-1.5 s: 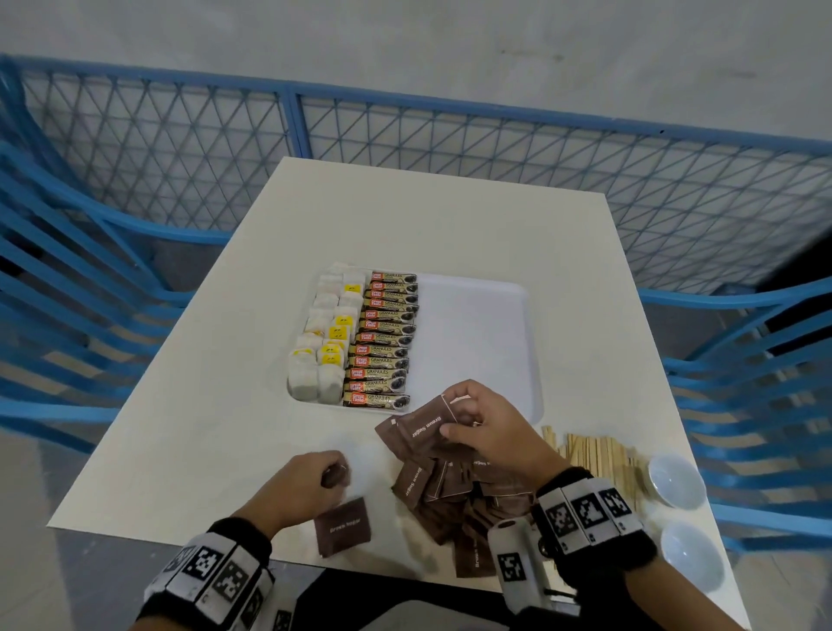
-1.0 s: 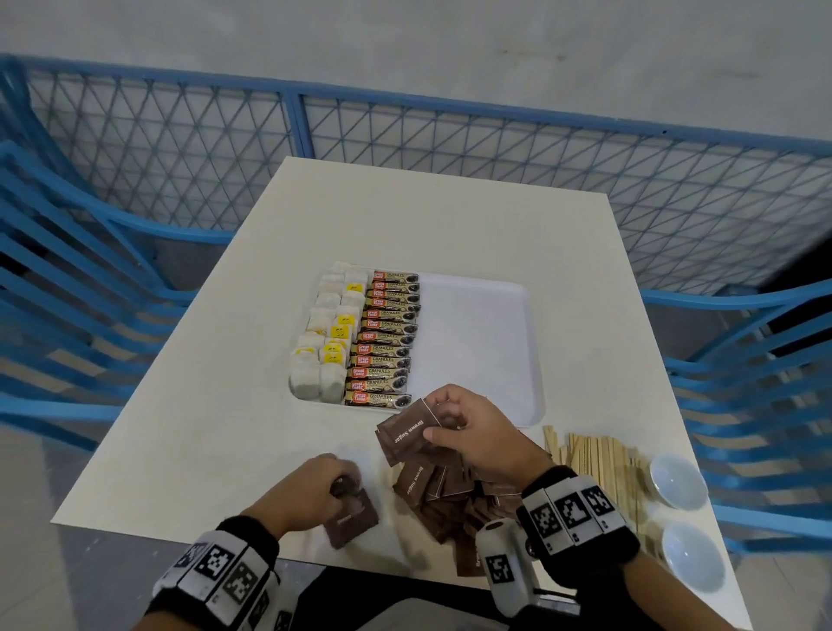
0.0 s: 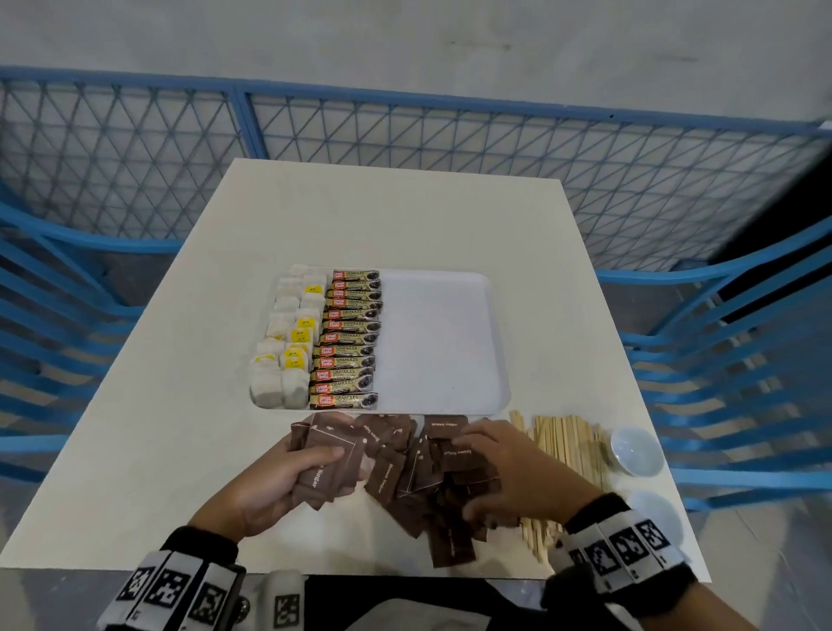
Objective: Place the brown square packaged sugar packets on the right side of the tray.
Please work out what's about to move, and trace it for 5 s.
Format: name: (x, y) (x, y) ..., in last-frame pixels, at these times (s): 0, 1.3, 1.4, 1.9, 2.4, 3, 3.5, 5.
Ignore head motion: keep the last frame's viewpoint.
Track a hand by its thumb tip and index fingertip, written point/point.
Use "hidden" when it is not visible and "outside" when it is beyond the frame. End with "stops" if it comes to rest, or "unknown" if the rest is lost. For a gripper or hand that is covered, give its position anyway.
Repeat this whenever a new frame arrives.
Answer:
stack of brown sugar packets: (328, 458) (336, 445) (339, 443) (354, 393) (336, 353) (329, 373) (369, 374) (345, 334)
small bunch of brown sugar packets: (460, 462) (458, 459) (463, 454) (436, 390) (352, 344) hidden hidden hidden
left hand: (359, 459)/(360, 425) (359, 442)/(367, 417) (363, 440)/(370, 409) (377, 382)/(389, 373) (351, 357)/(370, 353) (350, 351)/(364, 339) (386, 355)/(404, 350) (363, 324)/(377, 321)
right hand: (455, 512)/(448, 438) (467, 467)/(453, 434) (469, 463)/(458, 435) (433, 411)/(435, 375) (344, 363)/(345, 345) (297, 430)/(294, 316) (353, 427)/(340, 316) (369, 328)/(379, 325)

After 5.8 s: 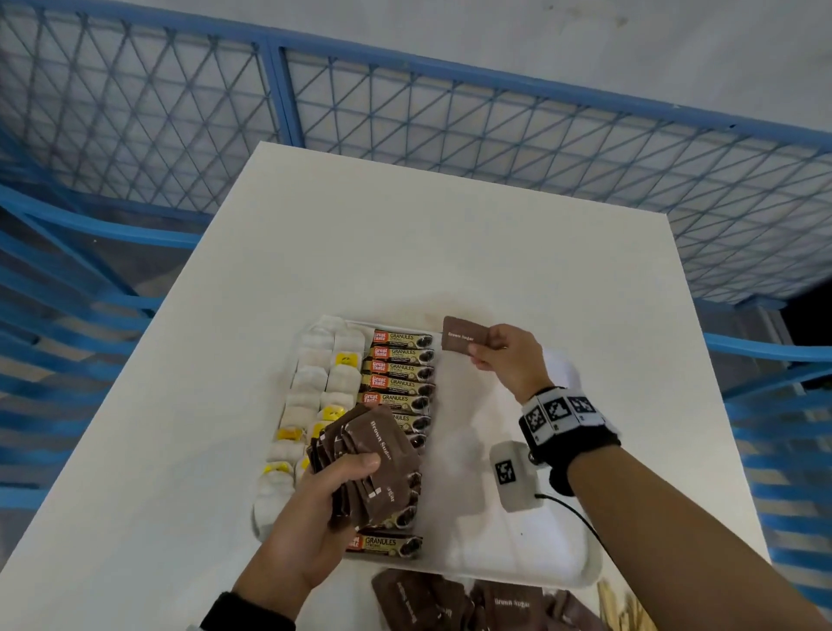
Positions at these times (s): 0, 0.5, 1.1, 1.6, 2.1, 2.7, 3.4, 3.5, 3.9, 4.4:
stack of brown sugar packets: (364, 463) (368, 458) (375, 448) (375, 449) (374, 453) (382, 452) (378, 464) (377, 460) (370, 454) (366, 451)
brown sugar packet: hidden hidden (397, 421) (475, 367) (498, 341) stops
brown sugar packet: hidden hidden hidden hidden hidden (392, 423) (419, 407) (437, 399) (469, 349) (454, 343)
left hand: (382, 486)/(396, 426) (381, 486)/(399, 426) (406, 453)/(411, 414) (394, 453)/(403, 417) (389, 459)/(400, 415) (401, 460)/(412, 419) (410, 455)/(407, 418) (405, 456)/(403, 424) (382, 447)/(393, 418) (380, 465)/(387, 419)
right hand: (471, 350)/(479, 346) (463, 342)/(482, 327) (400, 439)/(413, 430) (481, 375)/(475, 362) (504, 343)/(518, 330) (477, 342)/(486, 340) (420, 438)/(424, 430) (438, 420)/(440, 411) (478, 350)/(477, 345) (463, 342)/(470, 333)

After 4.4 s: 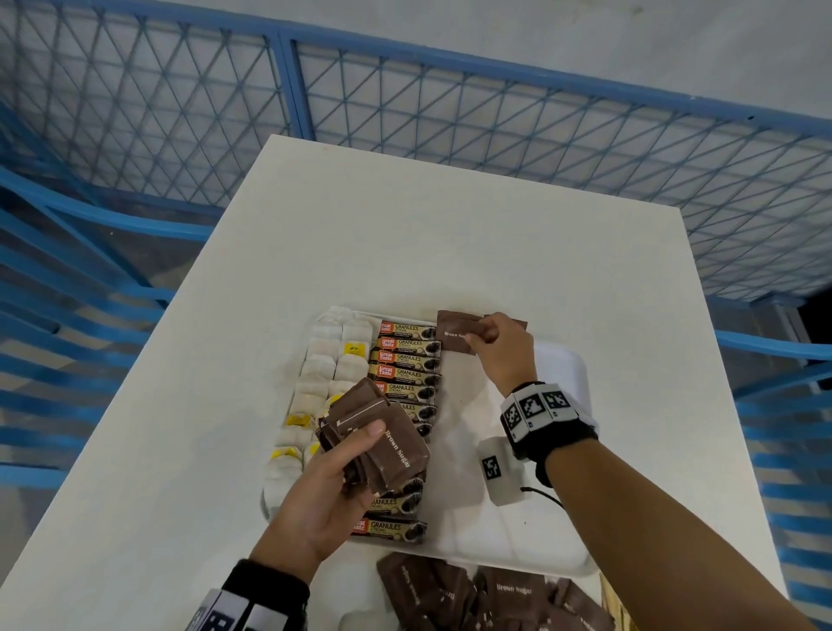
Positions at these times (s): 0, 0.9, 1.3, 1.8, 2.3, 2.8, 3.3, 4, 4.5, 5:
brown sugar packet: (398, 446) (400, 432) (409, 420) (486, 368) (502, 341) stops
brown sugar packet: hidden hidden hidden (387, 433) (392, 429) (397, 433) (404, 427) (475, 354) (460, 342) (460, 345)
left hand: (385, 449)/(393, 406) (380, 422)/(397, 407) (379, 421)/(394, 406) (378, 429)/(378, 406) (380, 425)/(381, 399) (386, 428)/(386, 401) (403, 426)/(396, 401) (379, 433)/(388, 409) (376, 433)/(380, 408) (387, 437)/(389, 407)
right hand: (470, 334)/(477, 325) (392, 419)/(405, 430) (412, 429)/(411, 426) (494, 382)/(489, 367) (518, 346)/(529, 316) (514, 342)/(532, 307) (411, 413)/(412, 427) (478, 364)/(484, 362) (467, 348)/(484, 329) (418, 365)/(422, 374)

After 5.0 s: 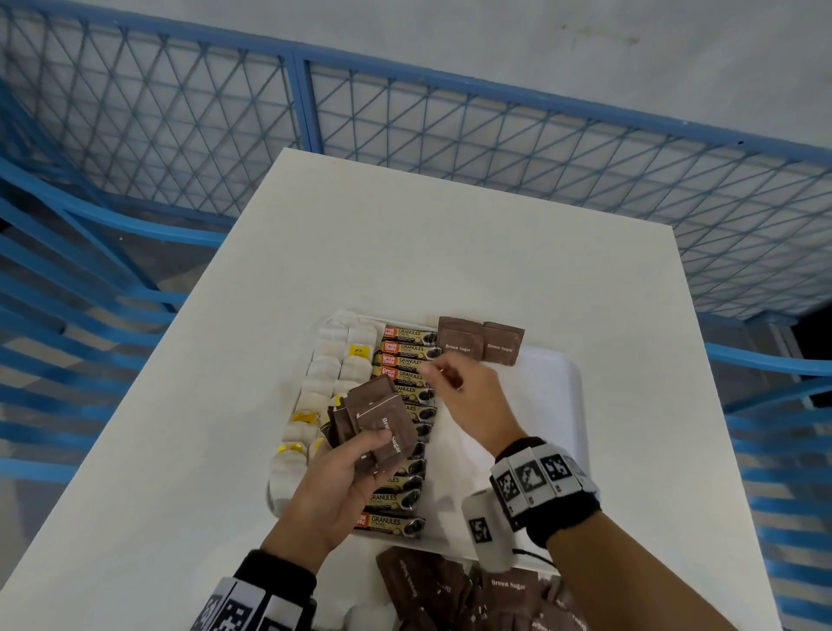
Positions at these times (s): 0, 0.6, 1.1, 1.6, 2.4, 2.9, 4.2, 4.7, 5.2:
stack of brown sugar packets: (372, 424) (370, 436) (353, 422) (356, 424) (364, 426) (369, 426) (359, 436) (364, 436) (372, 449)
brown sugar packet: hidden (406, 450) (401, 421) (489, 377) (499, 352) stops
brown sugar packet: hidden hidden hidden hidden (386, 420) (395, 417) (460, 352) stops
left hand: (389, 432)/(391, 404) (384, 433)/(386, 406) (380, 431)/(379, 406) (381, 428)/(380, 406) (385, 432)/(382, 404) (393, 434)/(395, 412) (377, 426)/(373, 399) (384, 425)/(383, 404) (393, 441)/(394, 413)
right hand: (420, 365)/(424, 375) (386, 415)/(390, 398) (412, 427)/(409, 417) (496, 389)/(496, 381) (511, 352)/(533, 328) (404, 445)/(414, 440) (472, 357)/(483, 348) (469, 351)/(483, 346) (400, 433)/(406, 438)

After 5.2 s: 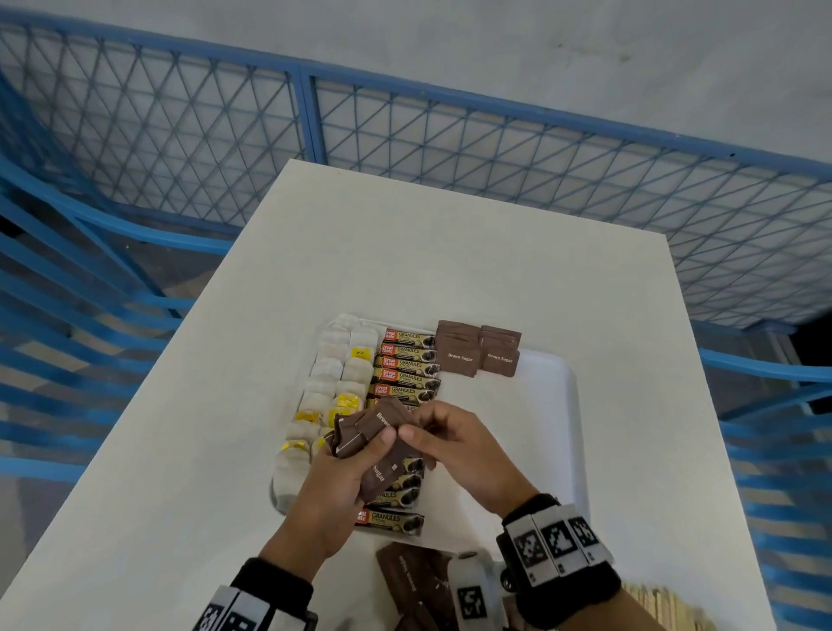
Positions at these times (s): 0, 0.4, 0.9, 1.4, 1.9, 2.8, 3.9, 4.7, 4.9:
stack of brown sugar packets: (373, 444) (381, 445) (391, 452) (385, 442) (389, 442) (378, 444) (370, 443) (375, 447) (374, 451)
brown sugar packet: (389, 422) (425, 433) (440, 419) (507, 364) stops
brown sugar packet: hidden hidden hidden hidden (407, 443) (423, 433) (458, 364) stops
brown sugar packet: hidden hidden hidden hidden hidden hidden (385, 429) (404, 423) (428, 424)
left hand: (393, 436)/(395, 410) (403, 432)/(404, 410) (415, 436)/(419, 420) (396, 447)/(406, 425) (404, 448)/(408, 422) (394, 429)/(399, 417) (390, 437)/(394, 416) (397, 427)/(400, 412) (391, 430)/(393, 423)
right hand: (400, 429)/(406, 434) (434, 428)/(427, 427) (447, 437)/(445, 432) (515, 378)/(515, 375) (508, 370)/(521, 367) (419, 446)/(426, 443) (467, 371)/(485, 361) (407, 444)/(416, 444) (438, 431)/(440, 428)

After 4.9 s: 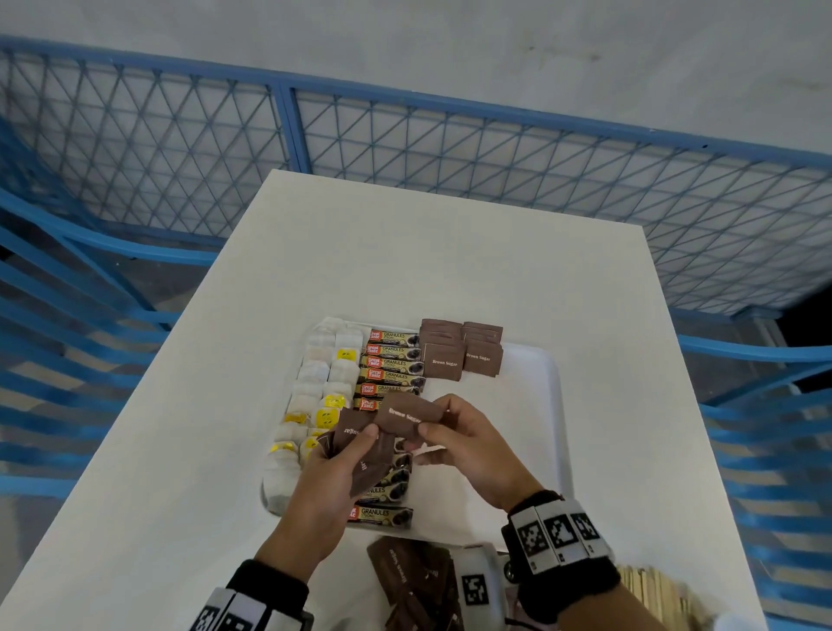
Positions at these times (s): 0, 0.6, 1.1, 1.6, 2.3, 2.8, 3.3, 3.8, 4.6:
stack of brown sugar packets: (359, 446) (360, 448) (364, 446) (365, 446) (361, 461) (367, 463) (368, 459) (375, 450) (366, 454)
brown sugar packet: (408, 416) (493, 366) (483, 361) (482, 366) (482, 366) hidden hidden hidden hidden
brown sugar packet: hidden (365, 432) (375, 424) (386, 417) (436, 427) (490, 377) (482, 366) stops
brown sugar packet: hidden hidden hidden hidden hidden hidden (378, 459) (387, 443) (396, 439)
left hand: (375, 425)/(376, 419) (372, 431)/(369, 417) (374, 440)/(380, 423) (384, 442)/(386, 418) (375, 437)/(381, 418) (377, 459)/(388, 428) (377, 455)/(384, 420) (389, 452)/(390, 415) (389, 457)/(384, 423)
right hand: (421, 424)/(423, 421) (505, 374)/(508, 372) (495, 364)/(504, 364) (428, 385)/(424, 406) (450, 408)/(440, 413) (496, 386)/(504, 368) (487, 370)/(503, 350) (458, 378)/(464, 371) (413, 440)/(414, 428)

